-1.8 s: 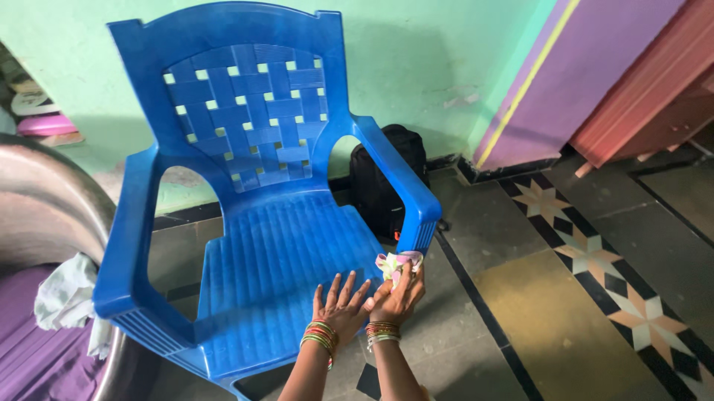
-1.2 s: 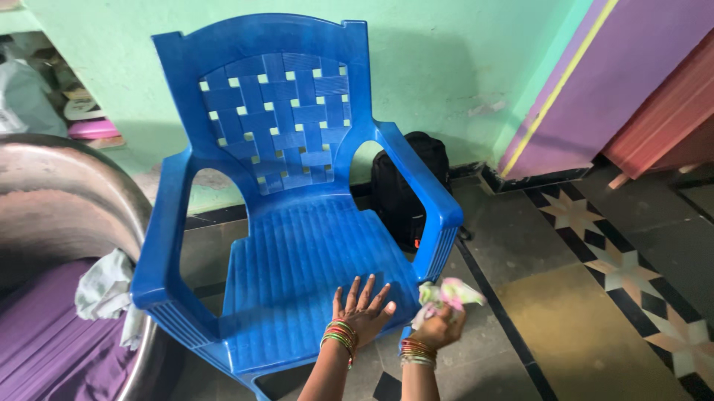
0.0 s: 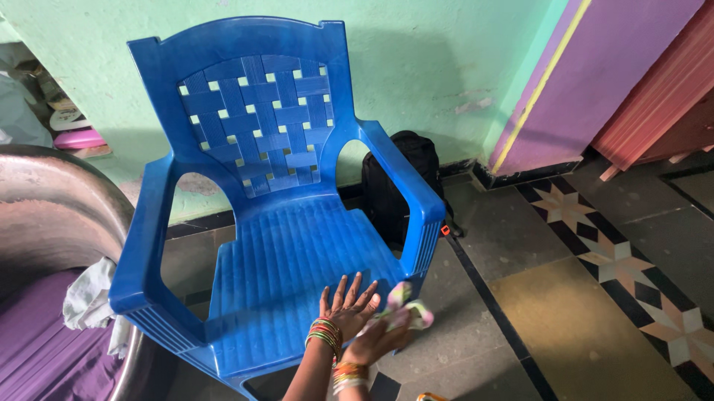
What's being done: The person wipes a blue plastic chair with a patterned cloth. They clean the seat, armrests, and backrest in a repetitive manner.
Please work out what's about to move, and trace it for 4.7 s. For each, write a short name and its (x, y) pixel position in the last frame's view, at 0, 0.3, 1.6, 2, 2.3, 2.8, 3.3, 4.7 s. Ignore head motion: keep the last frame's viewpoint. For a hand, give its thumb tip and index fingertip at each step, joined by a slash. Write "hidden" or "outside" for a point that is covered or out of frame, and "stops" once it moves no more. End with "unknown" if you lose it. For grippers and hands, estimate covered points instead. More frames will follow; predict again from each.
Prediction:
pink, green and white patterned cloth: (406, 309) (391, 314) (394, 314) (382, 316) (385, 317) (367, 325) (354, 331) (347, 306)
left hand: (379, 301)/(374, 282) (380, 302)/(375, 282) (313, 325)/(316, 295) (314, 328)/(317, 298) (315, 327)/(317, 298) (321, 322)/(316, 295) (325, 323)/(316, 296) (257, 340)/(284, 297)
right hand: (389, 315)/(403, 305) (374, 319)/(394, 309) (377, 319)/(403, 316) (366, 324)/(391, 320) (365, 324)/(393, 323) (348, 331)/(383, 323) (335, 337)/(372, 331) (329, 315)/(360, 305)

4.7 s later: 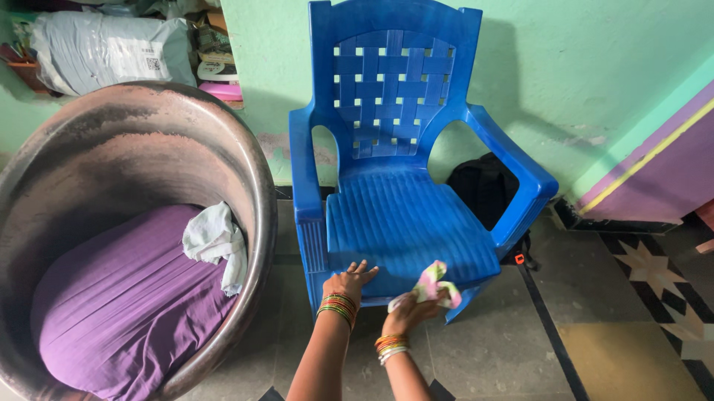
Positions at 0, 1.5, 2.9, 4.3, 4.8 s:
pink, green and white patterned cloth: (431, 288) (397, 292) (387, 296) (375, 288) (381, 288)
left hand: (347, 297)/(377, 265) (357, 297)/(374, 262) (368, 306)/(379, 266) (363, 296)/(343, 306) (375, 306)/(336, 306)
right hand: (414, 292)/(442, 291) (385, 301)/(417, 291) (406, 262)/(411, 277) (405, 261)/(403, 239) (402, 264)/(401, 238)

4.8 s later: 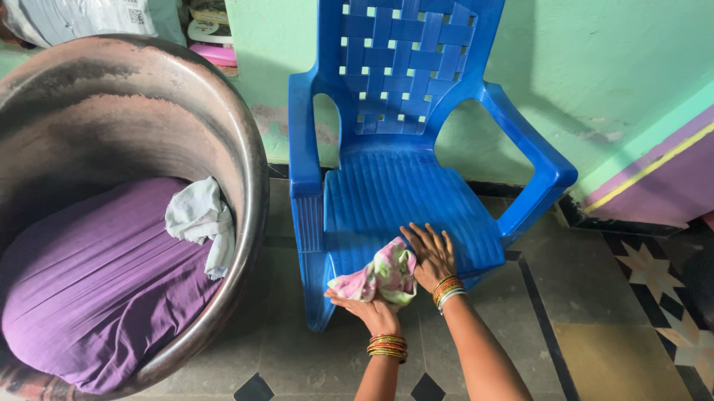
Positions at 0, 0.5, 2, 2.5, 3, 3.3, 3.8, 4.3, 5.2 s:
pink, green and white patterned cloth: (379, 277) (361, 289) (331, 268) (320, 277) (308, 192) (319, 178) (327, 229) (323, 259) (314, 240)
left hand: (372, 296)/(331, 295) (344, 299)/(329, 288) (327, 277)/(322, 256) (294, 268)/(292, 258) (315, 214)/(297, 189) (335, 194)/(316, 167) (331, 247)/(331, 225) (324, 277)/(328, 261) (317, 238)/(303, 224)

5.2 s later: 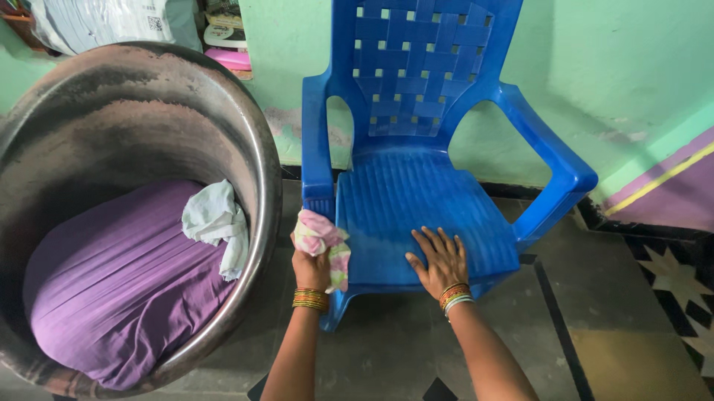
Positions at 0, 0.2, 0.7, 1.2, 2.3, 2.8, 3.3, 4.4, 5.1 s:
pink, green and white patterned cloth: (321, 244) (318, 253) (322, 257) (313, 256) (308, 230) (323, 252) (317, 279) (340, 269) (323, 312)
left hand: (325, 242)/(311, 228) (319, 255)/(313, 246) (324, 263)/(318, 249) (317, 259)/(319, 255) (315, 240)/(290, 220) (323, 267)/(328, 240) (322, 292)/(326, 272) (340, 281)/(344, 251) (325, 326)/(328, 317)

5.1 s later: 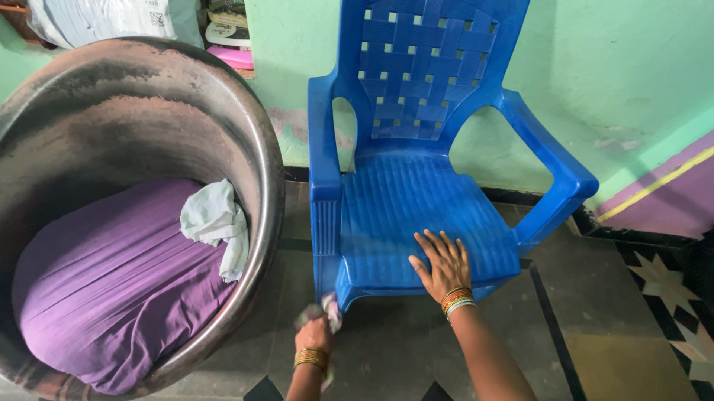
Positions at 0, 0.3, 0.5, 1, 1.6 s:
pink, green and white patterned cloth: (322, 315) (306, 284) (315, 246) (321, 258) (323, 259)
left hand: (325, 330)/(327, 320) (298, 288)/(287, 274) (319, 254)/(310, 238) (328, 254)/(318, 248) (331, 254)/(315, 244)

